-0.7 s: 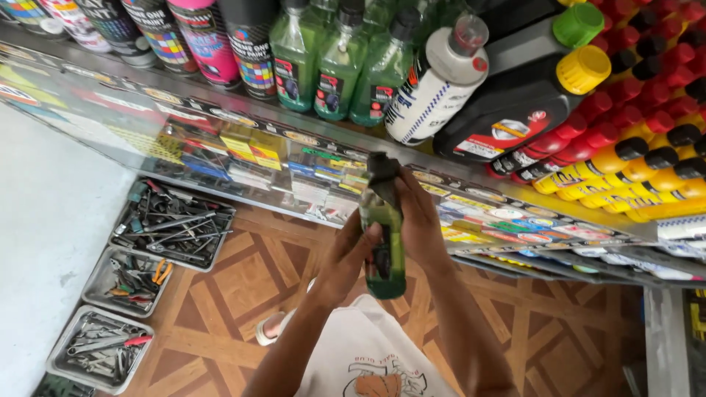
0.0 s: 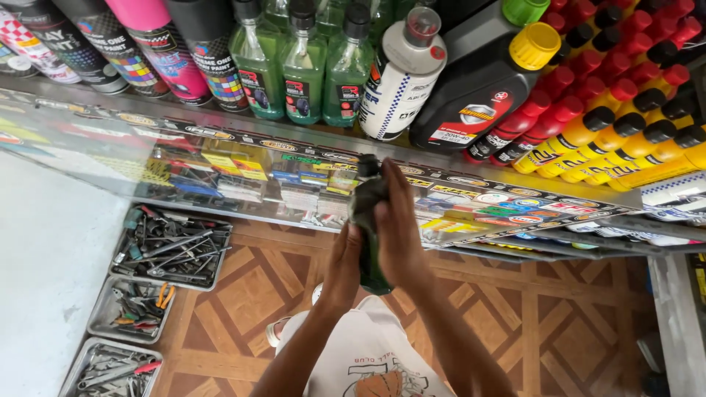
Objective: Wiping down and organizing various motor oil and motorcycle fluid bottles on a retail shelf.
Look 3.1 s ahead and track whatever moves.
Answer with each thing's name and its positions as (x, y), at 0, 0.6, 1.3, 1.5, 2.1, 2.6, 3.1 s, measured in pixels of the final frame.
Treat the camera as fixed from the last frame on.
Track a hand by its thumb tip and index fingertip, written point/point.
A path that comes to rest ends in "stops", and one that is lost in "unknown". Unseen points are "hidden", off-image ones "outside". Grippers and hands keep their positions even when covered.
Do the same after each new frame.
green fluid bottle with black cap: (372, 234) (362, 235) (341, 242) (326, 243) (368, 247) (398, 280) (390, 263)
dark wiping cloth: (368, 202) (375, 222) (356, 220) (371, 237) (408, 279) (413, 229) (418, 234)
left hand: (363, 223)/(368, 203) (361, 238)/(352, 208) (335, 246)/(335, 224) (320, 239)/(321, 218) (371, 270)/(373, 226) (405, 295)/(403, 263) (398, 282)/(374, 243)
right hand: (377, 211)/(382, 170) (378, 207)/(368, 169) (352, 192)/(325, 181) (355, 255)/(348, 211) (418, 271)/(406, 256) (395, 245)/(400, 221) (403, 251)/(426, 210)

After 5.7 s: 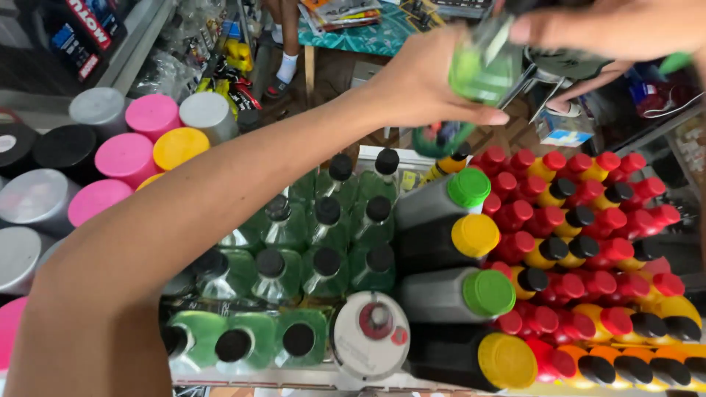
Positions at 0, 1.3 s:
green fluid bottle with black cap: (472, 83) (421, 187)
left hand: (500, 125)/(473, 64) (420, 194)/(413, 184)
right hand: (639, 55)/(619, 38) (446, 187)/(429, 176)

